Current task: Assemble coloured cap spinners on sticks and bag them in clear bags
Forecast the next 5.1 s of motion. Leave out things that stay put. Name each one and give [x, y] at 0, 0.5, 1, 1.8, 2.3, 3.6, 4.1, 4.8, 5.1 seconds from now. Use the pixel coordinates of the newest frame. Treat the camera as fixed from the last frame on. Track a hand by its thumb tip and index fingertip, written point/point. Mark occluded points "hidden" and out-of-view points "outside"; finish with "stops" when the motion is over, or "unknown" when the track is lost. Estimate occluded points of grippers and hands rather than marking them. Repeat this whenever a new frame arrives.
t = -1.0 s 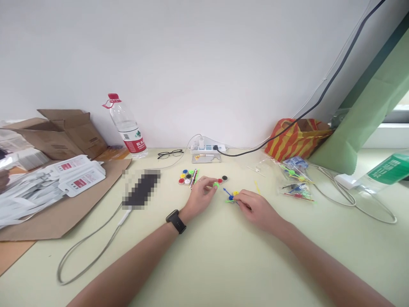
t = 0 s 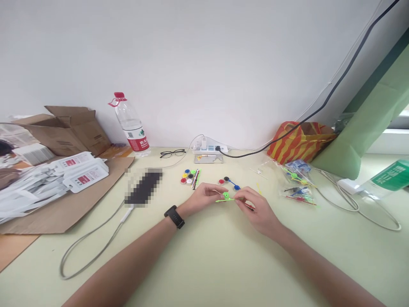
left hand: [228, 197]/[230, 193] [229, 208]/[233, 197] [231, 207]/[232, 201] [229, 205]/[230, 204] [226, 206]/[226, 200] [226, 199]/[224, 196] stops
right hand: [239, 201]/[233, 202] [237, 203]/[230, 204] [236, 205]/[230, 207] [237, 206]/[231, 208] [241, 204]/[241, 178] [236, 205]/[237, 210] [236, 205]/[232, 205] [236, 206]/[231, 203] [241, 197]/[237, 184]

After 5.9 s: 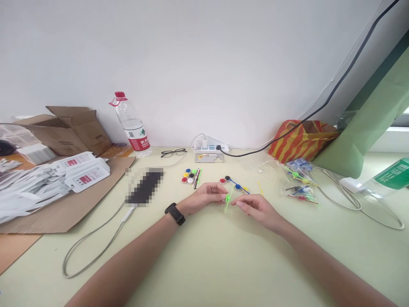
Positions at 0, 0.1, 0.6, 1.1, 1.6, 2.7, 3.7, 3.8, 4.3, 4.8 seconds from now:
right hand: [237, 204]/[235, 213] [237, 204]/[235, 212] [243, 194]/[237, 185] [242, 199]/[244, 175] [238, 205]/[236, 216] [245, 193]/[240, 180] [243, 192]/[237, 210] [245, 195]/[262, 226] [241, 194]/[230, 205] [246, 189]/[238, 183]

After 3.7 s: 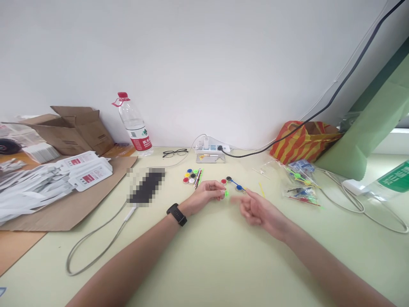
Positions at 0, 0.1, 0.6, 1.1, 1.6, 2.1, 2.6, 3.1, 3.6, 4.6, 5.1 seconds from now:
green cap: [227, 194] [226, 194] [228, 196] [227, 194] [228, 197] [228, 196] [228, 197] [231, 199] [241, 188] [266, 179] [266, 179]
green stick: [227, 195] [227, 196] [228, 198] [228, 197] [229, 199] [229, 197] [228, 198] [231, 201] [240, 187] [265, 177] [265, 177]
left hand: [227, 193]/[226, 192] [227, 194]/[225, 192] [227, 195]/[227, 193] [227, 195]/[227, 194] [228, 196]/[228, 194] [229, 197]/[228, 194] [229, 196]/[228, 195] [230, 200]/[229, 195] [232, 204]/[231, 199] [234, 203]/[230, 202] [239, 218]/[246, 200]
right hand: [245, 192]/[239, 210] [247, 195]/[264, 227] [243, 195]/[231, 206] [248, 190]/[239, 183] [243, 194]/[237, 182] [254, 186]/[247, 176] [249, 188]/[236, 208] [237, 202]/[231, 202] [247, 193]/[243, 195] [262, 193]/[259, 195] [262, 189]/[260, 191]

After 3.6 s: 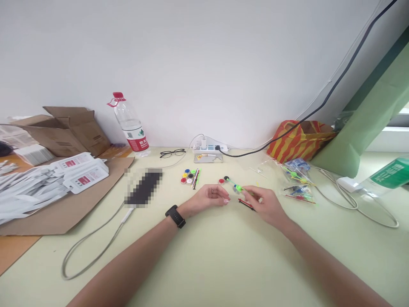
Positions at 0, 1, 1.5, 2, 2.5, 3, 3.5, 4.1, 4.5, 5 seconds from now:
green cap: [238, 188] [262, 179] stops
green stick: [237, 187] [262, 177] stops
yellow cap: [244, 188] [244, 188] [244, 188] [245, 191] [250, 182] [229, 198] [229, 201] [229, 203] [227, 197] [228, 199]
yellow stick: hidden hidden hidden [254, 192] [257, 185] [234, 194] [231, 197] [236, 204] [231, 197] [227, 200]
left hand: [229, 204]/[229, 199] [231, 203]/[228, 202] [236, 217]/[244, 199] [237, 217]/[241, 199] [236, 209]/[237, 191] [232, 204]/[233, 197] [230, 214]/[234, 201] [231, 205]/[234, 205] [229, 201]/[228, 197] [227, 196]/[226, 199]
right hand: [244, 193]/[240, 194] [259, 192]/[256, 194] [259, 188]/[257, 190] [248, 192]/[240, 187] [251, 186]/[248, 182] [240, 201]/[228, 197] [238, 202]/[234, 204] [233, 207]/[226, 206] [235, 202]/[231, 199] [238, 198]/[234, 193]

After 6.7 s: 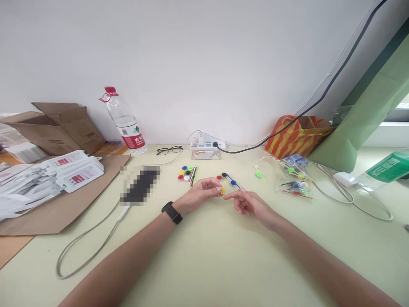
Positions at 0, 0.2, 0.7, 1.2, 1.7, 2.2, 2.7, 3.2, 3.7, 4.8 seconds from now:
yellow cap: [222, 192] [223, 193] [222, 188] [221, 191] [222, 192] [227, 196] [227, 197] [246, 181] [250, 184] [252, 185]
yellow stick: [222, 193] [223, 195] [222, 190] [221, 192] [222, 193] [227, 200] [227, 199] [247, 182] [250, 185] [253, 185]
red cap: [219, 177] [219, 177] [219, 177] [219, 177] [219, 177] [219, 177] [219, 177] [219, 177] [223, 193] [226, 197]
red stick: hidden hidden hidden hidden hidden hidden hidden [248, 196] [244, 193] [233, 192]
left hand: [224, 191]/[222, 190] [223, 190]/[222, 190] [222, 187]/[220, 187] [223, 189]/[222, 188] [223, 190]/[222, 189] [227, 200]/[224, 196] [229, 203]/[226, 198] [225, 196]/[223, 177] [224, 196]/[228, 191] [232, 207]/[231, 199]
right hand: [241, 190]/[224, 202] [244, 186]/[229, 196] [246, 182]/[257, 218] [240, 184]/[225, 205] [238, 186]/[226, 201] [226, 203]/[229, 209] [229, 201]/[230, 199] [248, 184]/[251, 190] [251, 196]/[254, 199] [240, 193]/[241, 198]

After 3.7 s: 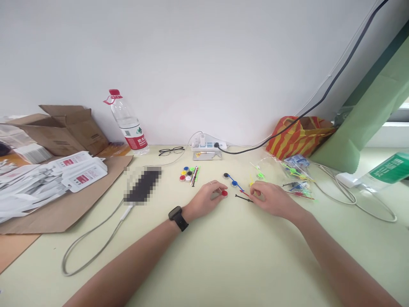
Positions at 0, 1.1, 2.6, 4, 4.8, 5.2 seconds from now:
red stick: [245, 194] [235, 192] [232, 195] [226, 190] stops
left hand: [225, 196]/[230, 191] [234, 207]/[233, 199] [231, 196]/[231, 197] [225, 188]/[226, 188] stops
right hand: [253, 197]/[255, 200] [242, 193]/[242, 198] [236, 197]/[235, 200] [240, 189]/[230, 196] [239, 192]/[238, 211] [238, 193]/[232, 206]

